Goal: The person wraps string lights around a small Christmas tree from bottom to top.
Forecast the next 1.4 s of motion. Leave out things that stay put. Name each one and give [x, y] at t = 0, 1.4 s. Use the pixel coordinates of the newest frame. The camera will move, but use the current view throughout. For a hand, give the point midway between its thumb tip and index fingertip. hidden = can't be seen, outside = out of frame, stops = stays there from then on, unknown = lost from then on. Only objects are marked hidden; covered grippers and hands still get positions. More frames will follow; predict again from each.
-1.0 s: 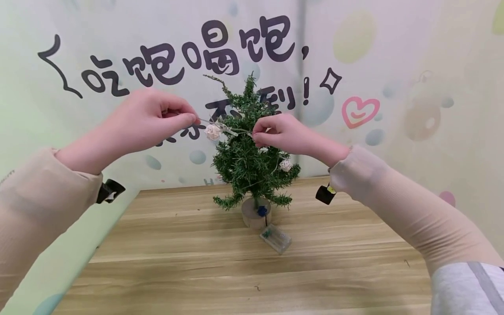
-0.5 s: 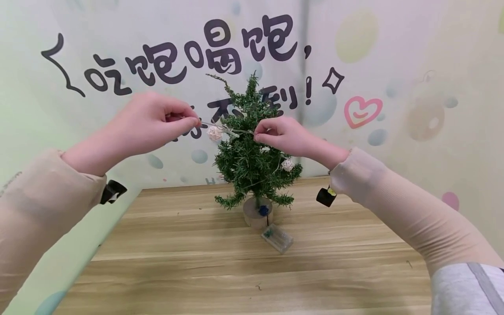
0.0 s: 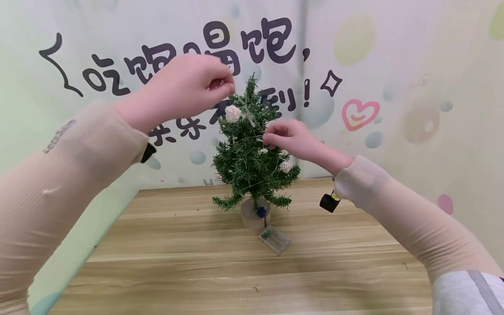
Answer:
string lights with white woven balls: [250, 123] [274, 105]
left hand: [231, 93] [251, 40]
right hand: [263, 140] [273, 91]

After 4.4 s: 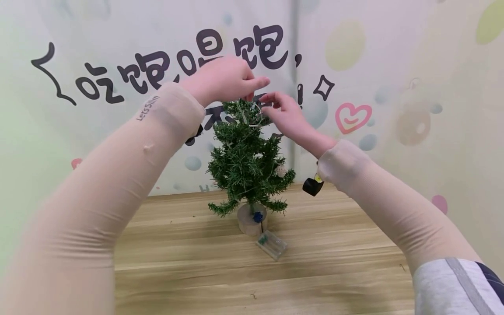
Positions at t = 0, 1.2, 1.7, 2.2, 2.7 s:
string lights with white woven balls: hidden [256, 110] [256, 112] [257, 127] [253, 131]

